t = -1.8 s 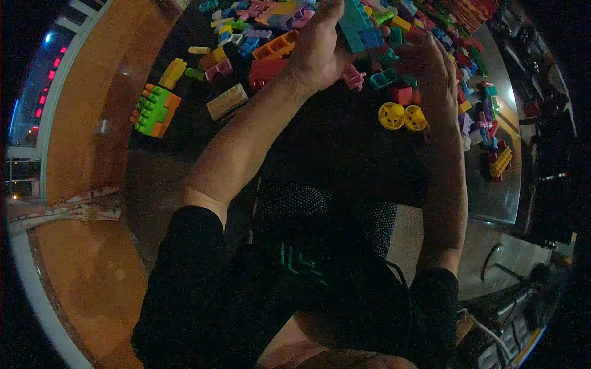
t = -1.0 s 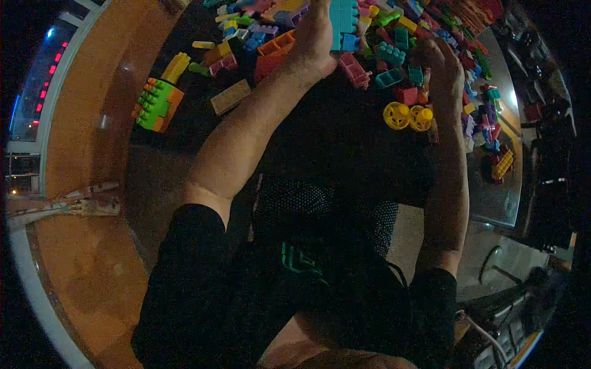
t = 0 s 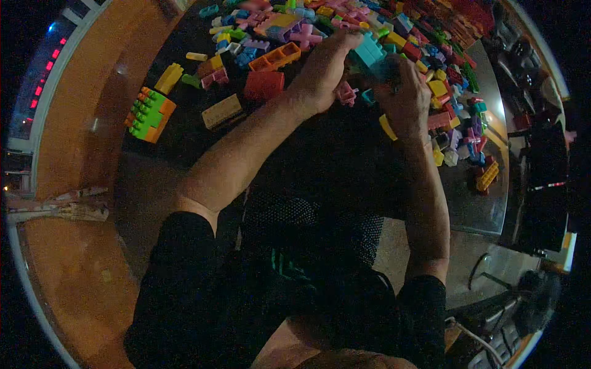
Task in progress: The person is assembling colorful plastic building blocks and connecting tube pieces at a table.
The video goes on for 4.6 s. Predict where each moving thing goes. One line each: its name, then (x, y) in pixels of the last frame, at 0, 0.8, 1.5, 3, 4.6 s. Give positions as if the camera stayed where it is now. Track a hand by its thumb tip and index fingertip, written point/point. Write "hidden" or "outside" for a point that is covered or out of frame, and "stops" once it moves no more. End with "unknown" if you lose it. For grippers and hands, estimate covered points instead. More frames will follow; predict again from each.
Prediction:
large teal block assembly: (368, 52) (371, 67) (352, 48) (357, 62) (353, 66)
left hand: (352, 31)/(367, 40) (377, 61)/(369, 49) (348, 24)/(341, 21) (365, 45)/(360, 36) (349, 35)/(346, 33)
right hand: (368, 82)/(389, 58) (369, 88)/(384, 63) (381, 74)/(384, 57) (369, 75)/(379, 59) (442, 123)/(444, 108)

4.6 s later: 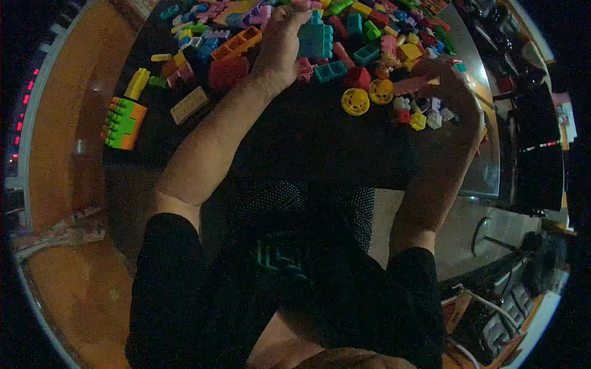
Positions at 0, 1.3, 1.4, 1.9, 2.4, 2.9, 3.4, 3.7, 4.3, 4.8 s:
large teal block assembly: (315, 39) (311, 28) (298, 28) (268, 15) (288, 20) (324, 46) (297, 22) (279, 15) (229, 6) (273, 7)
teal studded block: (367, 54) (367, 54) (367, 54) (367, 54) (359, 40) (349, 20) (381, 29) (353, 59) stops
left hand: (305, 8)/(304, 8) outside/(308, 4) outside/(293, 5) outside outside/(279, 2) (317, 16)/(332, 19) (276, 3)/(290, 4) outside (185, 5)/outside outside
right hand: (419, 85)/(419, 70) (394, 53)/(389, 42) (364, 60)/(350, 47) (386, 24)/(375, 18) (371, 48)/(361, 32) (374, 37)/(371, 18) (399, 36)/(403, 27) (378, 30)/(382, 23) (318, 6)/outside (311, 18)/(314, 3)

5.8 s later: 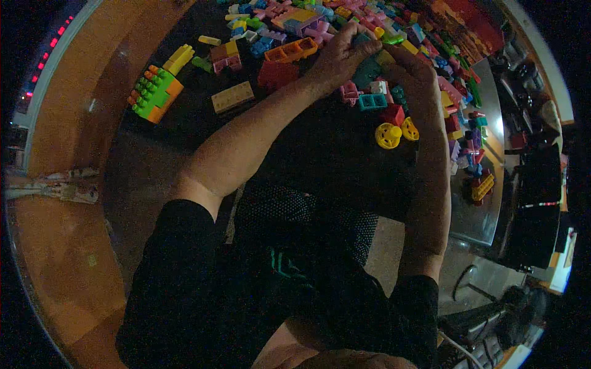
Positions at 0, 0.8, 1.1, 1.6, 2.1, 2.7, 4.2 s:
large teal block assembly: (367, 65) (373, 71) (343, 40) (351, 49) (362, 57) (364, 57) (357, 46)
small yellow block: (385, 58) (361, 29) (351, 19) (363, 28) (378, 37) (378, 36) (369, 27)
small white block: (379, 88) (379, 88) (379, 88) (399, 55) (396, 48) (390, 52) (376, 59)
left hand: (379, 46)/(374, 41) (388, 61)/(383, 42) (345, 5)/(354, 12) (353, 21)/(361, 24) (373, 50)/(373, 34) (375, 53)/(372, 33) (364, 33)/(364, 24)
right hand: (385, 65)/(385, 51) (389, 65)/(390, 58) (383, 79)/(379, 68) (401, 59)/(401, 48) (397, 57)/(405, 44) (392, 64)/(399, 48) (383, 68)/(388, 53)

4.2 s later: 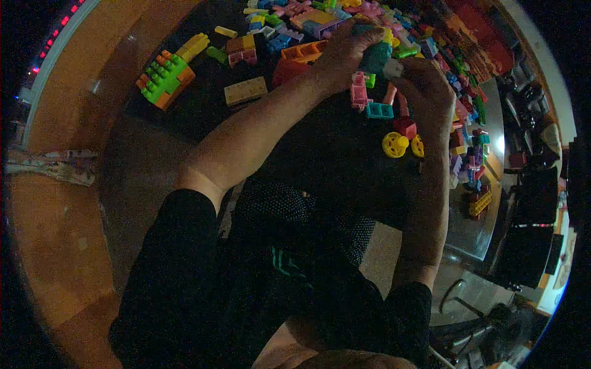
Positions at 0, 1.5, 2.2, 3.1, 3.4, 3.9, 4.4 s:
large teal block assembly: (374, 54) (388, 65) (391, 72) (388, 66) stops
long teal three-cell block: (380, 111) (412, 55) (411, 70) (411, 67) (409, 67) (411, 70) (404, 69)
small yellow block: (388, 37) (398, 45) hidden hidden hidden hidden hidden
small white block: (393, 69) (405, 86) (397, 95) (391, 89) (389, 88) stops
left hand: (383, 42)/(383, 33) (397, 51)/(392, 41) (404, 64)/(396, 49) (406, 64)/(399, 45) (405, 63)/(400, 43) (405, 66)/(400, 47) (405, 59)/(398, 46)
right hand: (398, 78)/(404, 65) (415, 73)/(420, 62) (413, 76)/(415, 70) (405, 75)/(415, 65) (405, 75)/(415, 67) (412, 76)/(420, 62) (398, 77)/(411, 67)

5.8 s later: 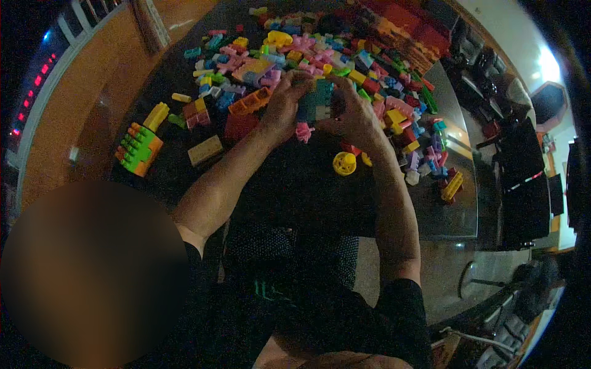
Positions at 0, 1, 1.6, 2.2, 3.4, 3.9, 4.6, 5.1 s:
long pink block: (399, 105) (399, 105) (392, 84) (321, 97) hidden (276, 112) stops
short pink block: hidden (332, 92) (332, 92) (378, 109) (388, 76) (384, 69) (344, 83) (347, 84)
left hand: (313, 84)/(312, 78) (288, 99)/(290, 75) (338, 107)/(341, 85) (327, 90)/(327, 98) (313, 109)/(322, 97) (353, 122)/(367, 118) (337, 96)/(331, 82) (342, 93)/(333, 77)
right hand: (318, 125)/(331, 77) (361, 66)/(354, 59) (399, 88)/(395, 82) (377, 108)/(387, 101) (388, 95)/(389, 77) (397, 75)/(388, 68) (353, 91)/(352, 76) (353, 90)/(353, 86)

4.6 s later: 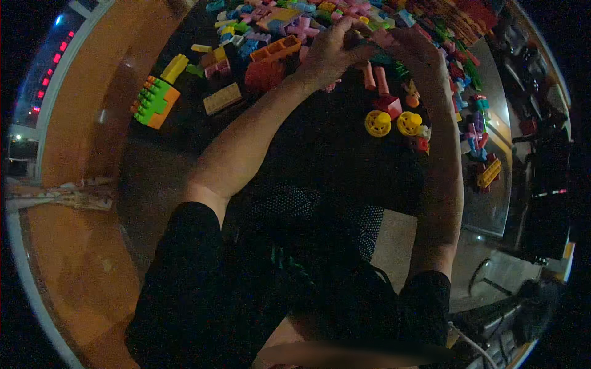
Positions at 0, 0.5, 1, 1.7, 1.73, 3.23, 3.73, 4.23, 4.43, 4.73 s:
teal studded block: hidden hidden (362, 39) (342, 49) (346, 47) (368, 63) (332, 33) (332, 26) (341, 29) (343, 37)
short pink block: (383, 39) (386, 39) (388, 35) (347, 42) (350, 41) hidden (344, 25) (352, 28) (360, 41) (362, 41)
teal two-cell block: (386, 48) (386, 48) hidden hidden hidden hidden hidden (374, 55) (376, 53) (379, 53)
left hand: (375, 49)/(368, 34) (380, 46)/(370, 29) (374, 38)/(373, 33) (337, 25)/(348, 31) (333, 21)/(343, 28) (378, 46)/(367, 28) (330, 10)/(322, 3) (350, 25)/(344, 9) (362, 35)/(359, 18) (364, 35)/(366, 25)
right hand: (393, 47)/(393, 32) (393, 44)/(394, 42) (382, 47)/(386, 31) (367, 62)/(367, 43) (383, 61)/(382, 41) (374, 70)/(377, 38) (386, 64)/(387, 46) (384, 57)/(384, 42) (391, 53)/(389, 38) (396, 49)/(390, 39)

